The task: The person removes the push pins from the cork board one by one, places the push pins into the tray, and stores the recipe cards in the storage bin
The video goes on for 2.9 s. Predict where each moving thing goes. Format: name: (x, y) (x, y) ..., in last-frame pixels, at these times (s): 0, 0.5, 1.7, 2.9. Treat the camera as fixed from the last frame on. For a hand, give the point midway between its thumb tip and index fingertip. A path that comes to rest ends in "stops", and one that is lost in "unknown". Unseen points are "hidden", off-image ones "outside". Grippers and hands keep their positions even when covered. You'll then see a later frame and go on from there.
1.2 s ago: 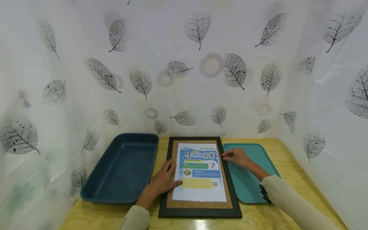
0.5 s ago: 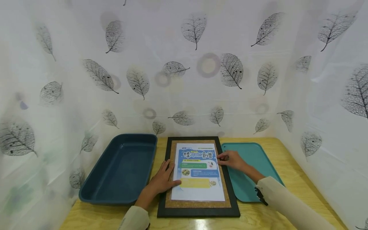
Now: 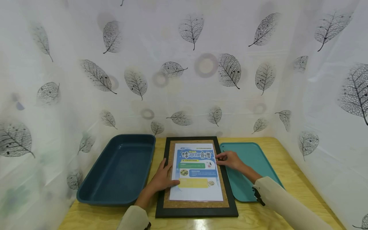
colorful printed recipe card: (195, 170) (196, 170) (188, 157) (121, 158)
left hand: (175, 172) (175, 172) (163, 157) (96, 157)

